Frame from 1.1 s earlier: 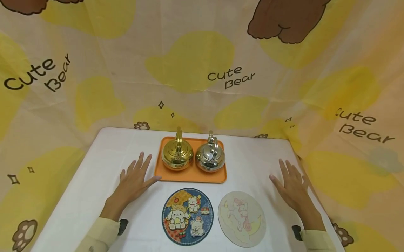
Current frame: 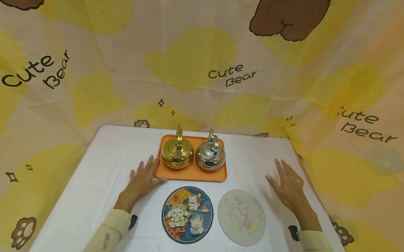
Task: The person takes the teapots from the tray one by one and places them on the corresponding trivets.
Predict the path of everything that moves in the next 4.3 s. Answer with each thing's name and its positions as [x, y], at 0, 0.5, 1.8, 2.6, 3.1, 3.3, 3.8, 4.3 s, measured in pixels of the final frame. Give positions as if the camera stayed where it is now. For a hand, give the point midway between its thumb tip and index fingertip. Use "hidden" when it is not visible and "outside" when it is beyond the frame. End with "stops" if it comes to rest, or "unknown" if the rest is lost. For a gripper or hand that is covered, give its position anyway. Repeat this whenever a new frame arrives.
right hand: [271, 168] [262, 163] [235, 152] [216, 151] [206, 154] [203, 155] [197, 155] [192, 152]

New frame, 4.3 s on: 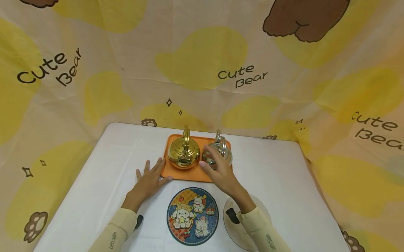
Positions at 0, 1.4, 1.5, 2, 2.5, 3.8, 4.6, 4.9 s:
right hand: [199, 153] [187, 144] [187, 144] [185, 143] [183, 144] [185, 147] [188, 150] [188, 152]

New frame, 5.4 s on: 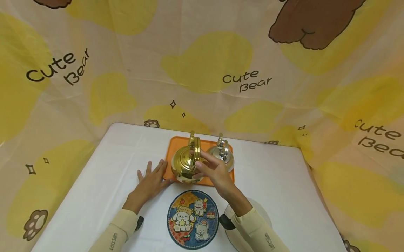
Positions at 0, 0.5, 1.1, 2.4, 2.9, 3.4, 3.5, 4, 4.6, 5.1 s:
gold teapot: [188, 164] [189, 167] [192, 174] [195, 190] [196, 197] [197, 205] [197, 206] [196, 210] stops
right hand: [193, 156] [194, 160] [197, 167] [201, 186] [200, 195] [199, 203] [200, 205] [198, 212] [199, 215] [200, 218]

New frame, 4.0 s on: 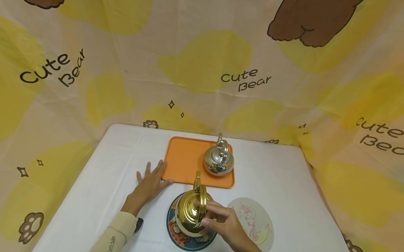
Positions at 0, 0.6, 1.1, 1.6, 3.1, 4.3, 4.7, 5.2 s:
right hand: [197, 214] [198, 217] [199, 220] [203, 218] [232, 172] [225, 153] [222, 154] [218, 154]

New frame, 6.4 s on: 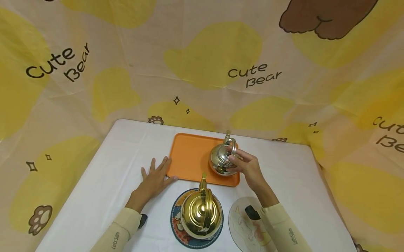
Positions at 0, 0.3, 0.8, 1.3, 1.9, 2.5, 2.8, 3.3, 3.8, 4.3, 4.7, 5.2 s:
silver teapot: [225, 159] [225, 159] [226, 161] [231, 166] [238, 176] [245, 187] [251, 192] [256, 200] [259, 212] [261, 218] [261, 221] [260, 222]
right hand: [226, 153] [227, 154] [230, 157] [236, 164] [244, 176] [255, 189] [260, 194] [266, 204] [269, 214] [272, 221] [270, 223] [268, 226]

